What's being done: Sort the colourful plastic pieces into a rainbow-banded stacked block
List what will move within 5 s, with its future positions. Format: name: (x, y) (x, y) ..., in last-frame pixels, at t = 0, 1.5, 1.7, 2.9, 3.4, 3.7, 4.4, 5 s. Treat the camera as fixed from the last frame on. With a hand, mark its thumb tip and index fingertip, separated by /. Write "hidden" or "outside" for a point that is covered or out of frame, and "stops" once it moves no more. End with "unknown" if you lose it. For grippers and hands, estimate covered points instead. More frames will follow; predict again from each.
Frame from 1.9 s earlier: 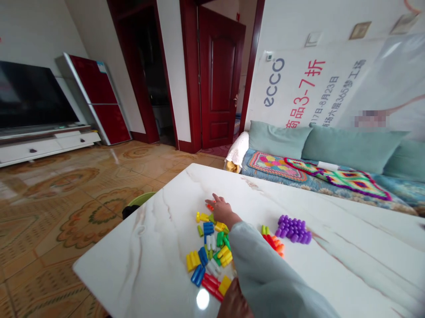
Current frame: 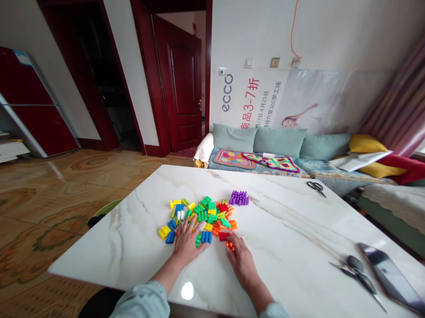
orange plastic piece: (230, 246) (220, 251) stops
orange plastic piece: hidden (223, 210) (220, 211) (232, 209) stops
left hand: (204, 242)/(205, 222) (215, 249)/(210, 225) stops
right hand: (228, 247)/(224, 238) (222, 213)/(223, 206) (226, 215)/(226, 207) (231, 215)/(229, 218) (236, 211)/(237, 202) (232, 208)/(233, 204) (232, 210)/(231, 213) (232, 209)/(230, 212)

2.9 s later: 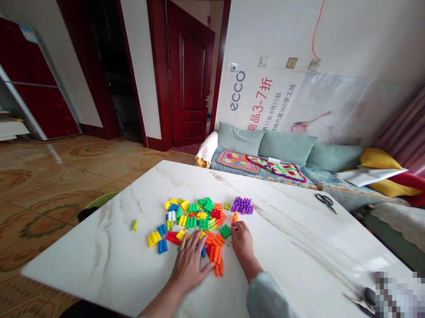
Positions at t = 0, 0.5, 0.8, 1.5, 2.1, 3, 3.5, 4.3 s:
left hand: (211, 261)/(208, 236) (211, 262)/(208, 236) (212, 262)/(208, 236) (212, 261)/(208, 235) (211, 260)/(208, 236) (210, 258)/(207, 237) (217, 286)/(229, 265) (223, 214)/(222, 207)
right hand: (234, 226)/(231, 228) (239, 222)/(240, 211) (234, 217)/(235, 212) (234, 220)/(233, 223) (234, 219)/(232, 221) (234, 239)/(232, 229) (233, 255)/(237, 238) (245, 257)/(246, 240)

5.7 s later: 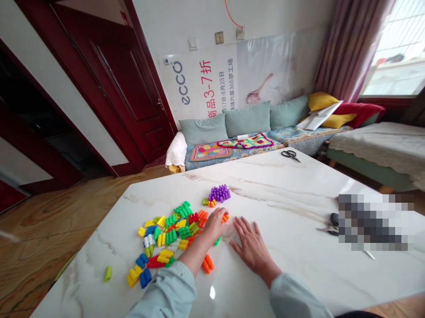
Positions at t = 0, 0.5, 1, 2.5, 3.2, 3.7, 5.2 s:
orange plastic piece: (225, 217) (223, 206) (219, 203) stops
orange plastic piece: hidden hidden hidden (208, 217) (233, 217) (239, 225) (244, 225)
left hand: (222, 223)/(230, 215) (221, 207)/(226, 200) (229, 220)/(230, 219) (204, 216)/(206, 213) (233, 218)/(235, 214) (233, 228)/(242, 222) (200, 226)/(195, 214)
right hand: (232, 242)/(233, 222) (232, 242)/(234, 222) (232, 241)/(233, 222) (231, 244)/(233, 223) (234, 237)/(239, 218) (243, 232)/(240, 224) (249, 225)/(248, 223)

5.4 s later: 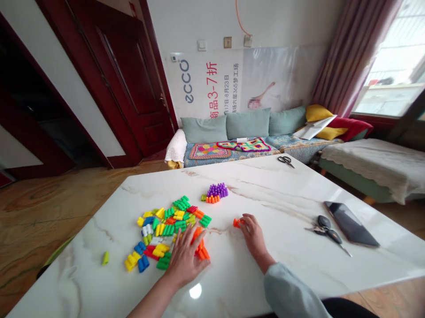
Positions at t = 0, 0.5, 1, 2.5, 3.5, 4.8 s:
orange plastic piece: (203, 254) (203, 254) (203, 254) (211, 247) (219, 212) (211, 203)
orange plastic piece: (237, 223) (230, 202) (224, 196) stops
green plastic piece: (205, 221) (205, 221) (205, 221) (214, 232) (215, 235) (215, 235)
left hand: (206, 257)/(205, 231) (208, 260)/(204, 233) (208, 260)/(202, 230) (205, 253)/(205, 234) (201, 250)/(204, 237) (202, 249)/(202, 234)
right hand: (242, 222)/(239, 223) (235, 203)/(233, 202) (229, 201)/(227, 201) (209, 248)/(206, 242) (223, 210)/(220, 209) (215, 214)/(212, 209)

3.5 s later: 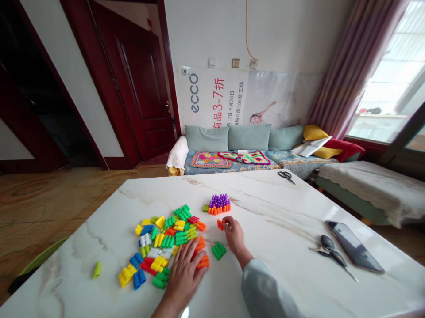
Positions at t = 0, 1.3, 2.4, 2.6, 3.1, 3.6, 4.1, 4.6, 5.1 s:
orange plastic piece: (221, 224) (214, 214) stops
orange plastic piece: (203, 261) (203, 261) (222, 232) (230, 225) (225, 217) (223, 213) stops
left hand: (203, 266)/(206, 251) (203, 265)/(205, 248) (199, 262)/(204, 248) (199, 262)/(203, 247) (198, 263)/(203, 248) (198, 263)/(203, 248) (198, 263)/(203, 249) (197, 261)/(196, 238) (199, 261)/(197, 240)
right hand: (226, 223)/(223, 221) (218, 227)/(214, 221) (223, 237)/(217, 233) (231, 226)/(227, 225) (227, 221)/(227, 227) (224, 225)/(222, 219) (223, 227)/(221, 217) (202, 249)/(196, 242) (200, 247)/(199, 251)

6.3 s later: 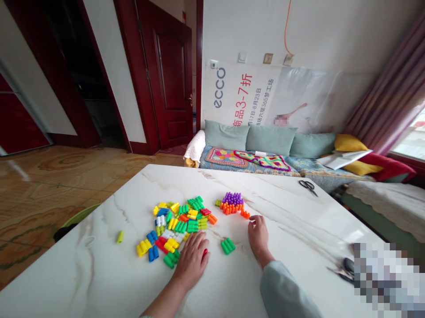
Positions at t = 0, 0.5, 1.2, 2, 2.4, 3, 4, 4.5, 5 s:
orange plastic piece: (212, 219) (212, 219) (212, 219) (212, 219) (212, 219) (220, 222) (222, 231) stops
orange plastic piece: (183, 218) (183, 218) (183, 218) (183, 218) (183, 218) (183, 218) (185, 217) (211, 234) (212, 231)
left hand: (206, 251)/(210, 243) (206, 251)/(210, 243) (207, 252)/(211, 245) (175, 220)/(182, 215) (186, 214)/(190, 211) (219, 227)/(224, 222) (184, 222)/(188, 216) (203, 231)/(211, 220) (196, 243)/(207, 236)
right hand: (253, 222)/(249, 217) (247, 223)/(243, 216) (223, 245)/(221, 240) (220, 247)/(221, 242) (219, 247)/(221, 242) (219, 247)/(220, 241) (218, 247)/(220, 239) (218, 247)/(220, 240) (217, 248)/(220, 235)

